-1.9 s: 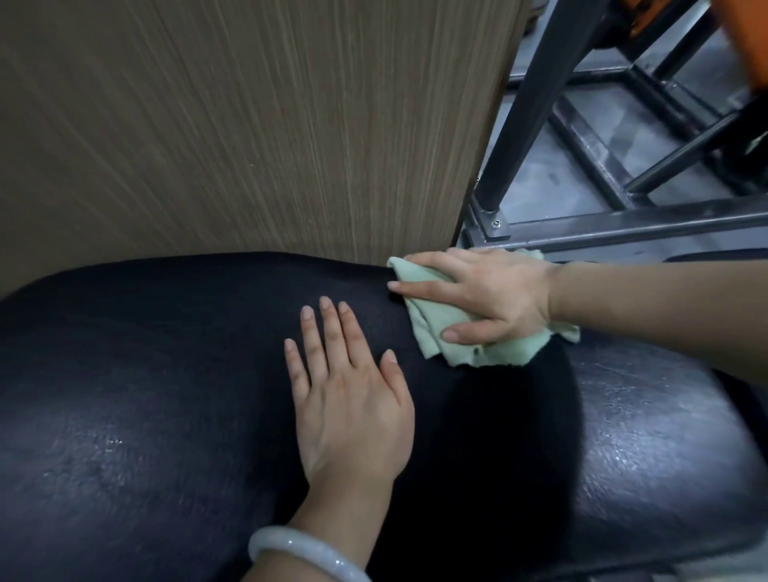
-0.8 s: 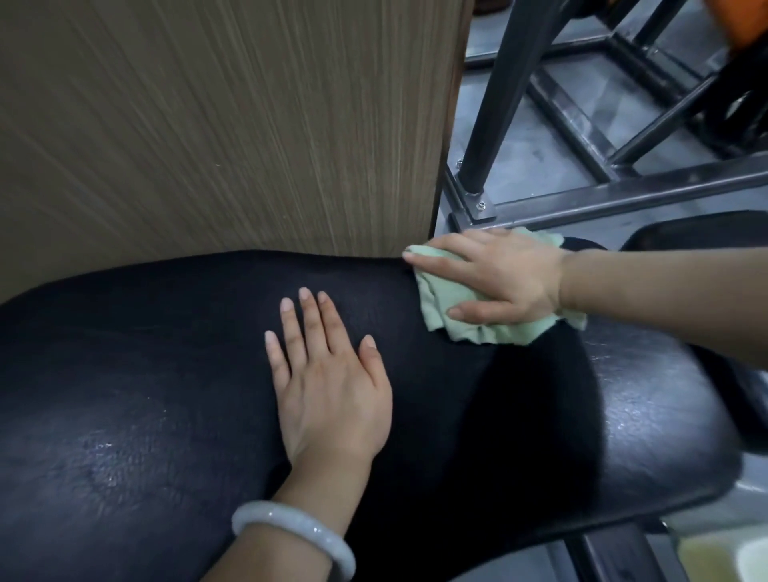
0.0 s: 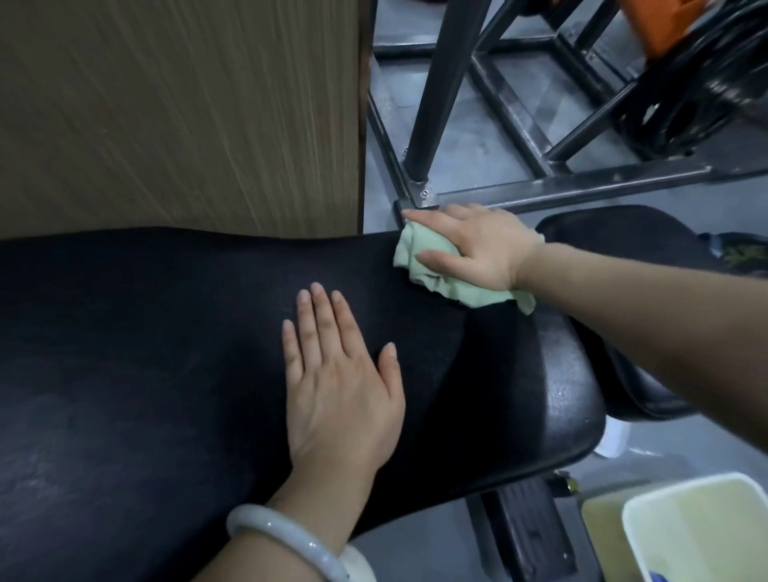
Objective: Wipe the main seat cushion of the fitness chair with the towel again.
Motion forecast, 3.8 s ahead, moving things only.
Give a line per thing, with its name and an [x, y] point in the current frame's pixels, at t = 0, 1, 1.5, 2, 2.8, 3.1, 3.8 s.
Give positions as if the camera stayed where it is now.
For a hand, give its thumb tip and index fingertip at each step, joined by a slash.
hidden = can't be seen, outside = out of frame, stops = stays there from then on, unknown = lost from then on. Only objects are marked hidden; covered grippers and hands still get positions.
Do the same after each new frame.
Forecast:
light green towel: [460, 264] [494, 293] [485, 274] [491, 294] [497, 293] [517, 347] [521, 341]
right hand: [422, 253]/[407, 207] [466, 280]/[478, 226] [454, 243]/[463, 198] [463, 269]/[480, 218] [469, 258]/[496, 213] [480, 313]/[505, 261] [481, 304]/[506, 251]

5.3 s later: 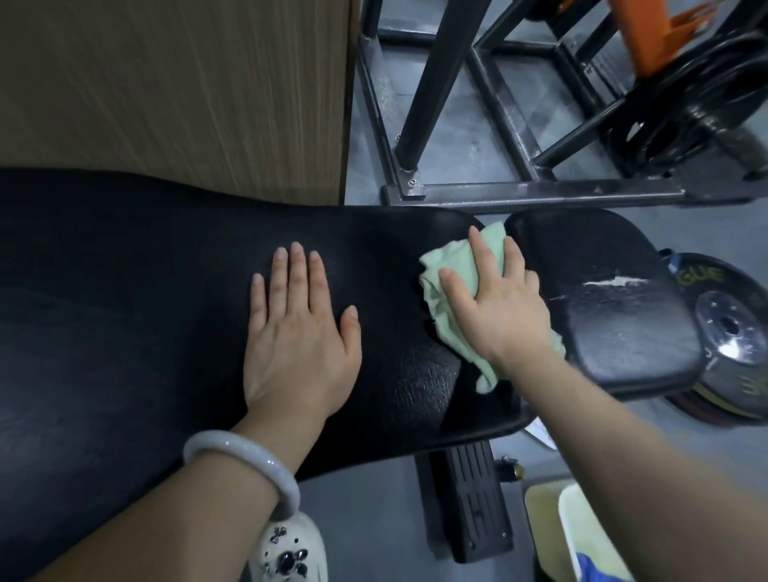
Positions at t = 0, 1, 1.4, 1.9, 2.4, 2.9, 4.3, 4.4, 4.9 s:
light green towel: [478, 302] [486, 377] [494, 380] [411, 403] [380, 420] [469, 397] [288, 440] [358, 420] [201, 488]
left hand: [350, 303]/[307, 251] [350, 302]/[307, 252] [344, 312]/[315, 245] [292, 370]/[299, 287] [307, 356]/[300, 303] [302, 356]/[302, 305] [148, 428]/[185, 367] [148, 428]/[184, 366] [145, 419]/[188, 366]
right hand: [447, 270]/[474, 226] [458, 347]/[488, 296] [497, 338]/[533, 313] [422, 361]/[493, 373] [401, 382]/[476, 405] [494, 365]/[559, 386] [296, 395]/[383, 391] [358, 377]/[436, 380] [188, 443]/[293, 439]

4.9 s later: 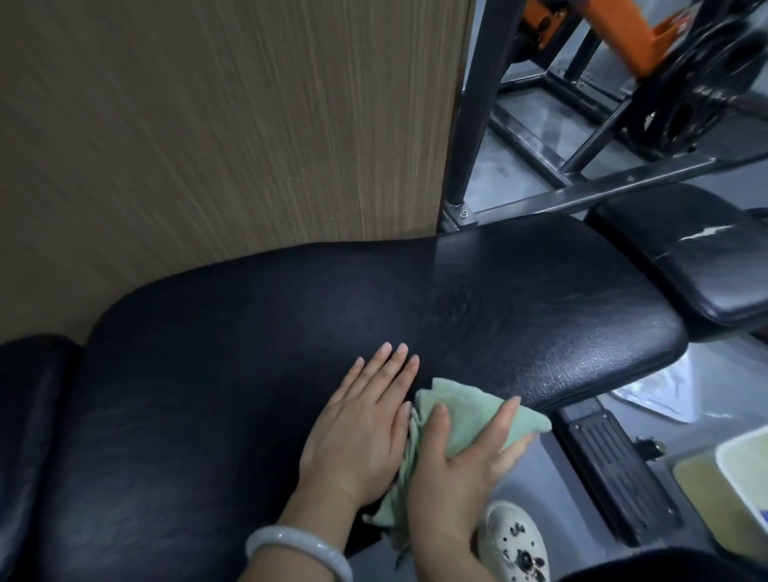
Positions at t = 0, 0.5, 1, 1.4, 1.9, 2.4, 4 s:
light green towel: [456, 438] [490, 406] [525, 387] [432, 457] [475, 418] [476, 417] [480, 410]
left hand: [403, 394]/[408, 359] [402, 396]/[409, 359] [407, 394]/[410, 354] [403, 398]/[402, 355] [367, 425]/[373, 384] [363, 431]/[370, 389] [283, 452]/[281, 394]
right hand: [437, 407]/[511, 391] [484, 372]/[555, 365] [540, 344]/[611, 353] [417, 419]/[489, 397] [475, 379]/[544, 374] [480, 374]/[553, 376] [474, 369]/[531, 357]

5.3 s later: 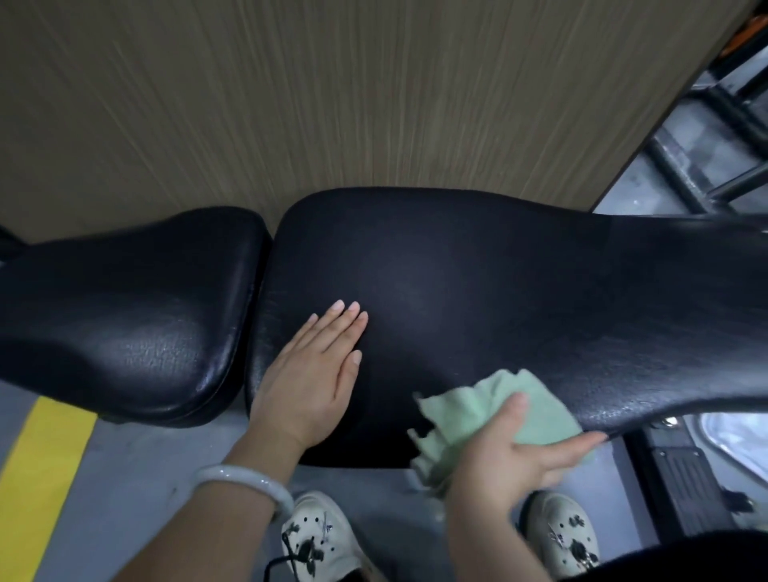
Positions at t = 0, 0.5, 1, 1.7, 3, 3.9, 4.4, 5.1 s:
light green towel: hidden hidden [488, 430] [436, 414] [364, 415] [319, 408] [338, 424] [327, 415]
left hand: [354, 346]/[361, 310] [354, 339]/[362, 311] [351, 340]/[360, 308] [350, 333]/[360, 304] [363, 381]/[283, 413] [310, 369]/[229, 372] [349, 395]/[282, 384] [335, 378]/[282, 368]

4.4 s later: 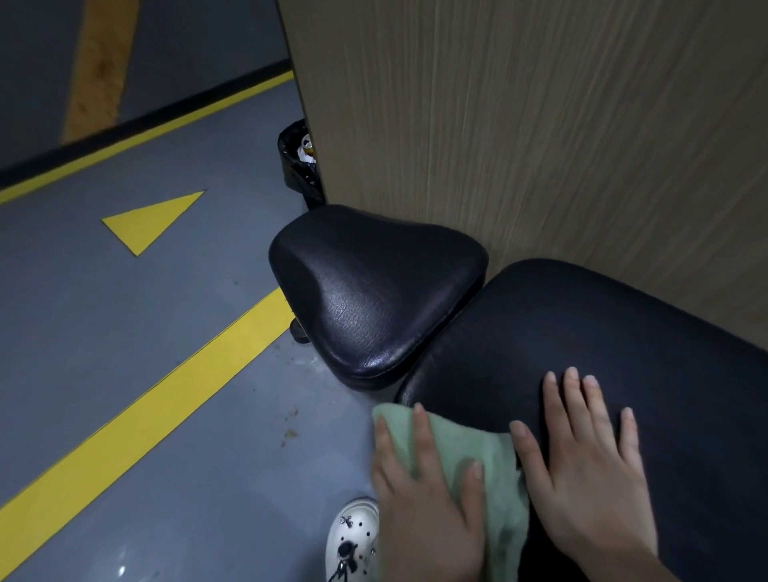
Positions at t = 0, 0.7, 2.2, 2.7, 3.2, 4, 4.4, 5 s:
light green towel: [454, 482] [449, 466] [502, 539] [470, 481] [439, 430] [454, 474] [476, 426] outside
left hand: [480, 466]/[428, 409] [476, 440]/[435, 394] [505, 476]/[431, 438] [481, 432]/[402, 403] [455, 377]/[419, 331] [481, 434]/[441, 401] [533, 403]/[496, 370] [734, 547]/[753, 498]
right hand: [517, 419]/[551, 385] [524, 413]/[553, 386] [544, 413]/[556, 362] [543, 410]/[557, 360] [539, 410]/[556, 359] [571, 405]/[563, 365] [616, 394]/[617, 357] outside

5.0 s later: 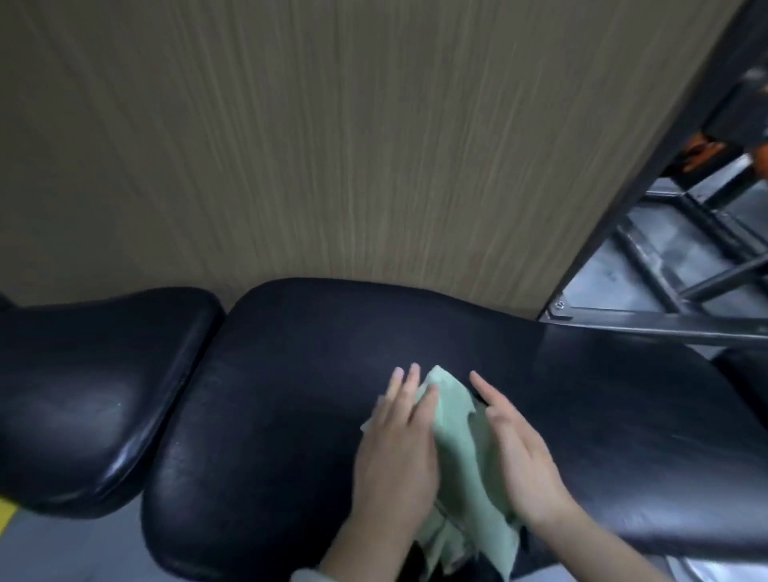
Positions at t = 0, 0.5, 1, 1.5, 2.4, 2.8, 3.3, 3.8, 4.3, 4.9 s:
light green towel: [454, 468] [548, 426] [644, 408] [506, 411] [532, 464] [566, 424] [646, 450] [687, 462] [679, 444] [688, 459]
left hand: [423, 429]/[428, 389] [382, 412]/[360, 384] [383, 411]/[361, 379] [379, 420]/[366, 375] [384, 411]/[356, 380] [385, 409]/[360, 380] [398, 407]/[364, 389] [500, 419]/[455, 390] [565, 419]/[519, 383] [560, 424]/[520, 380]
right hand: [487, 407]/[463, 371] [519, 391]/[520, 366] [595, 383]/[601, 338] [455, 394]/[464, 346] [478, 460]/[472, 409] [508, 386]/[539, 349] [586, 421]/[587, 371] [627, 439]/[613, 388] [640, 423]/[612, 367] [639, 445]/[614, 385]

